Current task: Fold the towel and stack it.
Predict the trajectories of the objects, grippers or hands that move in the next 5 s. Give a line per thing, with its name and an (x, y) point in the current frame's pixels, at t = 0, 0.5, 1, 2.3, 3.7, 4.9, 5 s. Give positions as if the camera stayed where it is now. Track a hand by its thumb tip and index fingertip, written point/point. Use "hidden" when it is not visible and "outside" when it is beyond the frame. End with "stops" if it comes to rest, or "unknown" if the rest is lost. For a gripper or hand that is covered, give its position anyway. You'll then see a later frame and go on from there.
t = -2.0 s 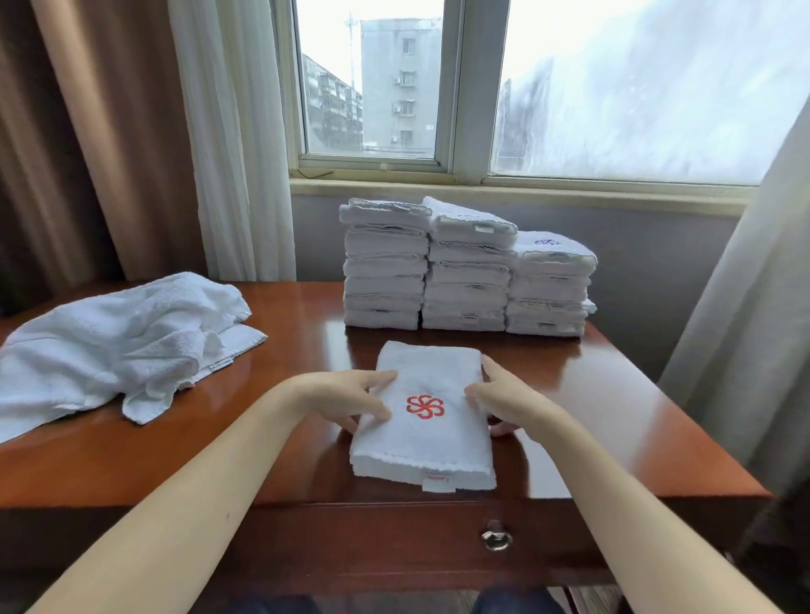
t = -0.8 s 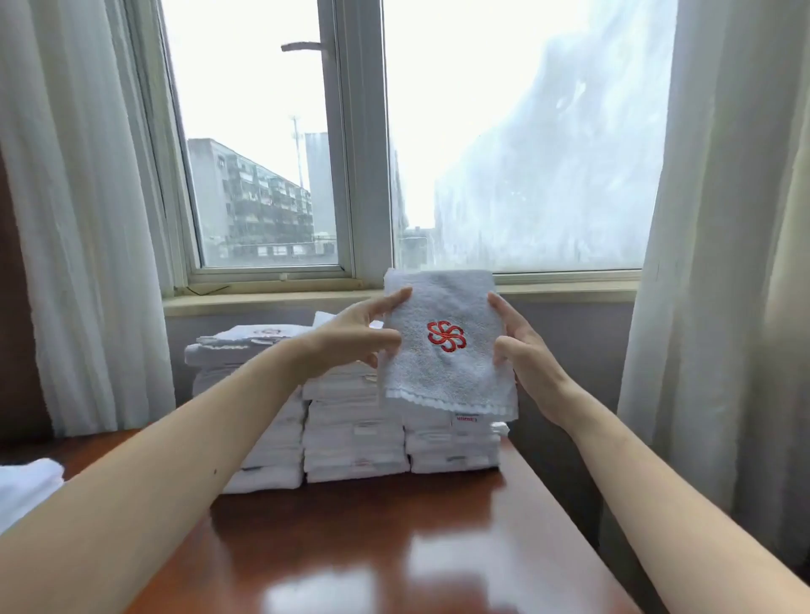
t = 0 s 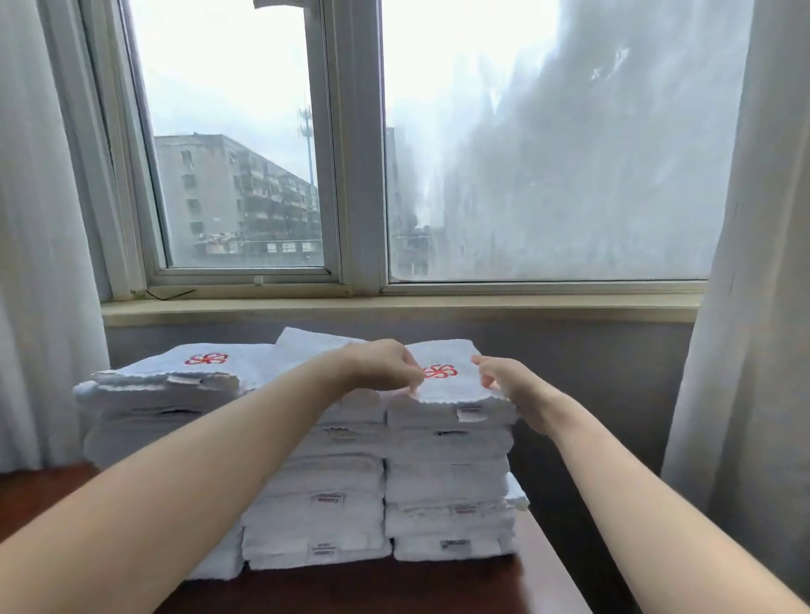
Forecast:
folded white towel with red flower logo: (445, 380) (438, 396) stops
white towel with brownish flower embroidery: outside outside outside outside (266, 549) outside outside
left hand: (417, 385)/(411, 392) (370, 417)/(373, 371) outside outside outside outside/(327, 598) outside/(328, 582)
right hand: (485, 385)/(481, 385) (427, 401)/(416, 363) outside/(49, 573) outside outside/(129, 479) outside/(437, 611) (449, 613)/(441, 601)

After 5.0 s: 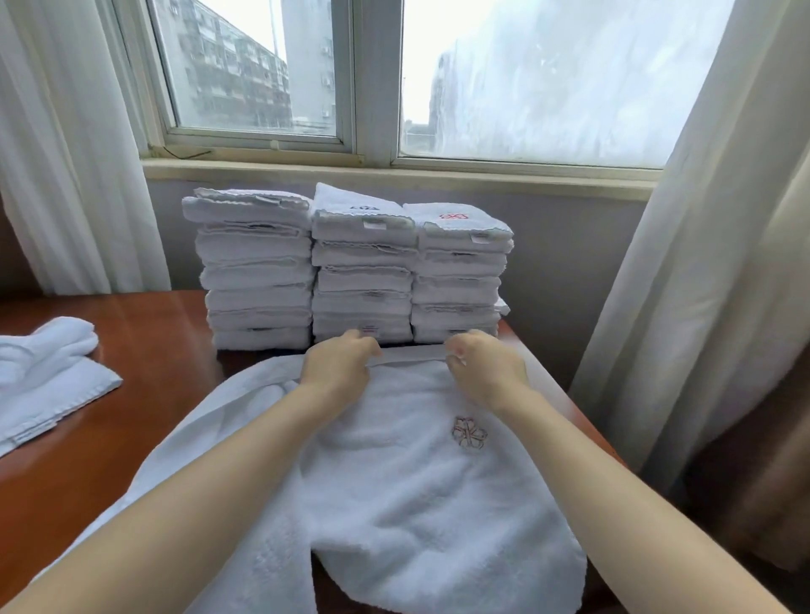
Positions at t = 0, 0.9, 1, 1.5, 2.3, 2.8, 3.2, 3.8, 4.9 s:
white towel with brownish flower embroidery: (367, 462) (350, 455) (349, 458) (344, 465) (332, 506) (370, 458) (378, 462) (362, 520) (228, 602)
left hand: (359, 357)/(376, 342) (369, 354)/(359, 354) (365, 353)/(359, 354) (341, 324)/(347, 323) (401, 442)/(412, 417) (440, 399)/(444, 368) (442, 392)/(445, 376) (204, 469)/(216, 470) (127, 496)/(157, 476)
right hand: (457, 353)/(450, 352) (441, 332)/(445, 339) (442, 323)/(446, 331) (461, 306)/(459, 308) (441, 439)/(440, 423) (467, 396)/(463, 367) (475, 388)/(469, 362) (251, 556)/(193, 545) (115, 248)/(123, 263)

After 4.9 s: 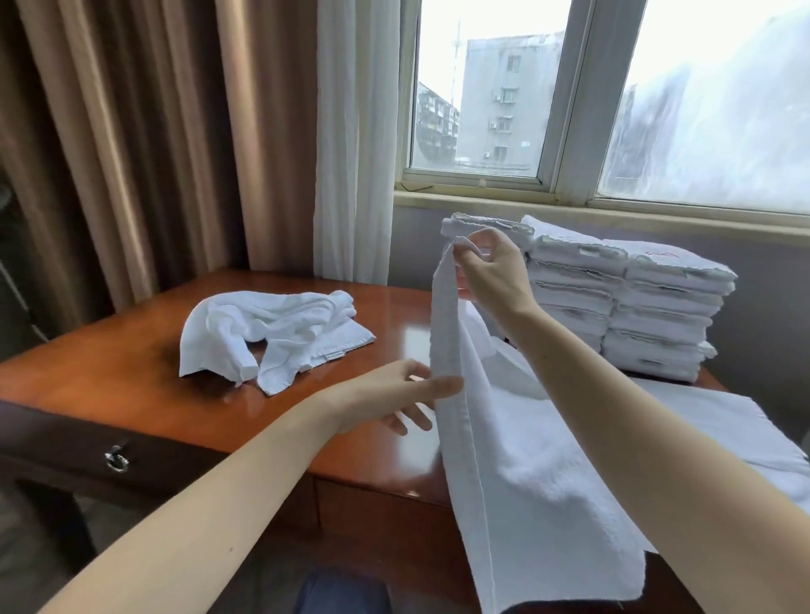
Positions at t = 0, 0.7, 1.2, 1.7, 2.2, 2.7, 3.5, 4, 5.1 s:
white towel with brownish flower embroidery: (544, 443) (493, 379) (497, 415) (514, 438) (542, 430) (574, 437) (567, 417) (561, 408) (477, 402)
left hand: (463, 380)/(449, 385) (333, 232)/(338, 225) (387, 305)/(393, 291) (522, 407)/(529, 362) (610, 426)/(617, 401) (551, 392)/(566, 391) (341, 411)/(378, 400) (369, 301)/(381, 304) (334, 300)/(338, 286)
right hand: (457, 241)/(461, 250) (433, 243)/(439, 253) (444, 333)/(431, 327) (562, 415)/(583, 393) (654, 433)/(664, 407) (581, 408)/(586, 365) (438, 492)/(386, 423) (394, 339)/(404, 318) (392, 302)/(385, 287)

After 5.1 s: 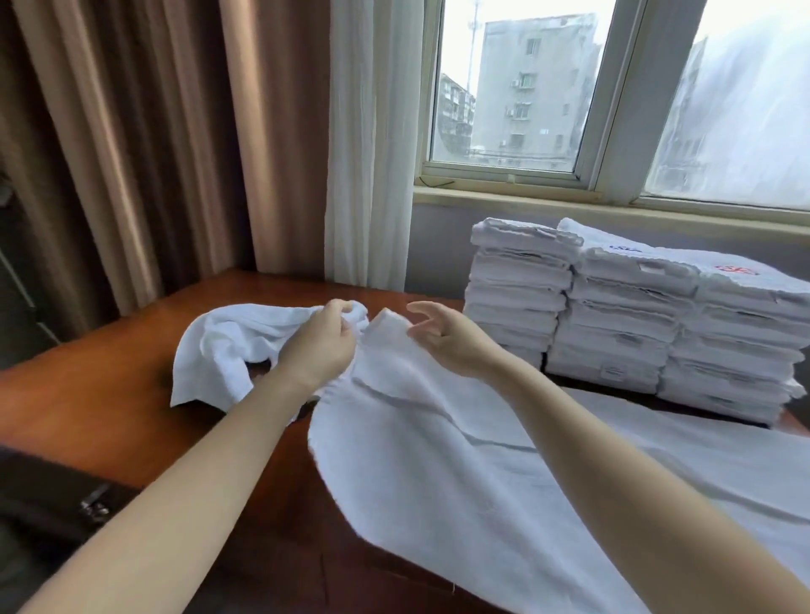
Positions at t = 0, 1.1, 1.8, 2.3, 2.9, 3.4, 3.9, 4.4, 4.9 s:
white towel with brownish flower embroidery: (519, 462) (584, 503) (601, 523) (578, 514) (587, 518) (589, 518) (588, 506) stops
left hand: (346, 326)/(352, 308) (382, 420)/(381, 430) (422, 406)/(423, 405) (564, 458)/(579, 442) (583, 436)/(580, 428) (598, 442)/(587, 442) (577, 442)/(570, 405) (517, 456)/(506, 415) (460, 518)/(462, 475)
right hand: (415, 330)/(406, 310) (463, 456)/(451, 435) (505, 432)/(488, 420) (631, 471)/(615, 452) (664, 478)/(649, 476) (667, 475)/(659, 478) (616, 462)/(623, 428) (626, 472)/(630, 434) (471, 577)/(467, 527)

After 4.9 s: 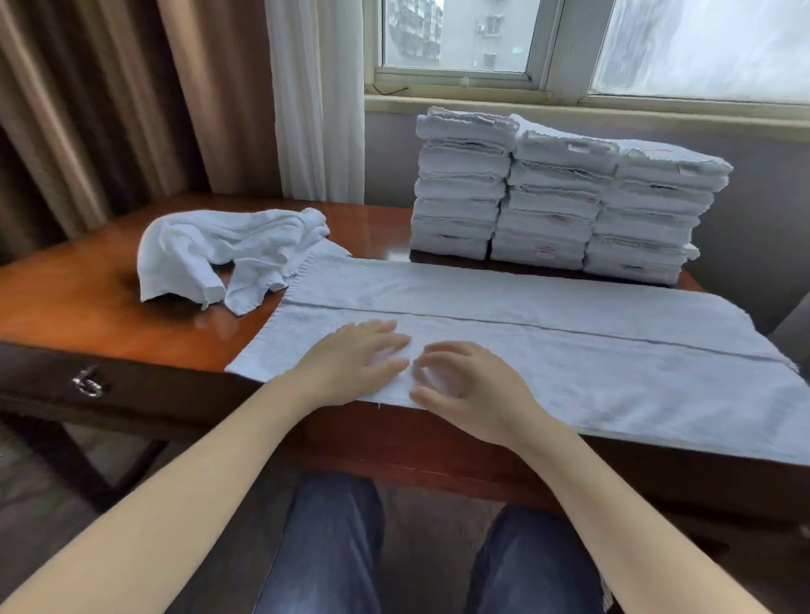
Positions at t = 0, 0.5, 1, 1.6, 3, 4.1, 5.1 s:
white towel with brownish flower embroidery: (519, 348) (523, 344) (526, 320) (501, 317) (509, 347) (512, 348) (538, 333)
left hand: (406, 356)/(410, 331) (344, 358)/(343, 360) (374, 251)/(361, 260) (381, 257)/(364, 262) (509, 299)/(520, 280) (646, 329)/(659, 324) (743, 327)/(733, 325)
right hand: (412, 387)/(411, 360) (436, 370)/(427, 375) (459, 262)/(459, 267) (444, 262)/(459, 269) (563, 317)/(546, 300) (675, 337)/(663, 323) outside

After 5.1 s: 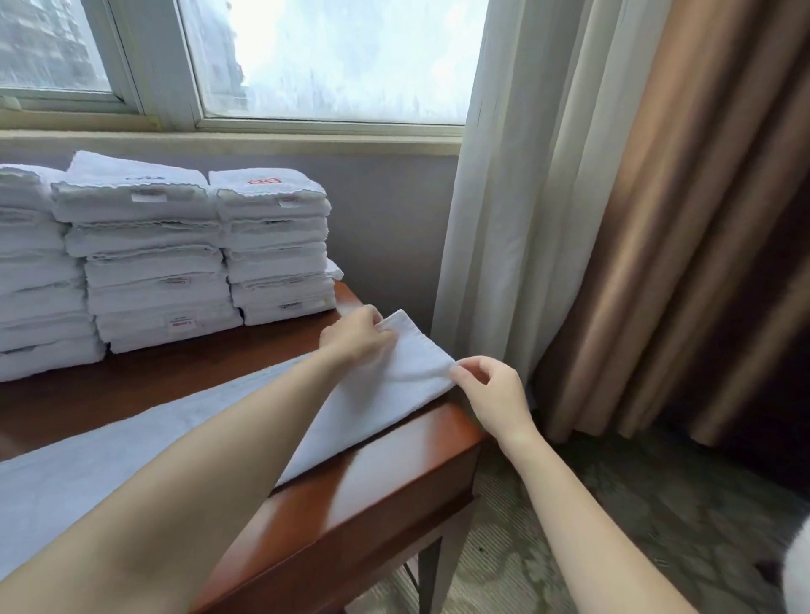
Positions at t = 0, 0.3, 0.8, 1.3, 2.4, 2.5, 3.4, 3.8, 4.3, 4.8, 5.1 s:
white towel with brownish flower embroidery: (190, 443) (212, 436) (149, 480) (149, 480) (49, 521) (23, 531) outside outside outside stops
left hand: (388, 336)/(381, 337) (388, 329)/(388, 310) (327, 359)/(339, 352) outside/(1, 469) outside outside outside (28, 455)/(78, 424) outside outside outside
right hand: (453, 368)/(450, 371) (466, 377)/(469, 391) (352, 379)/(343, 352) (47, 488)/(39, 441) outside outside outside (19, 450)/(19, 463) outside outside outside

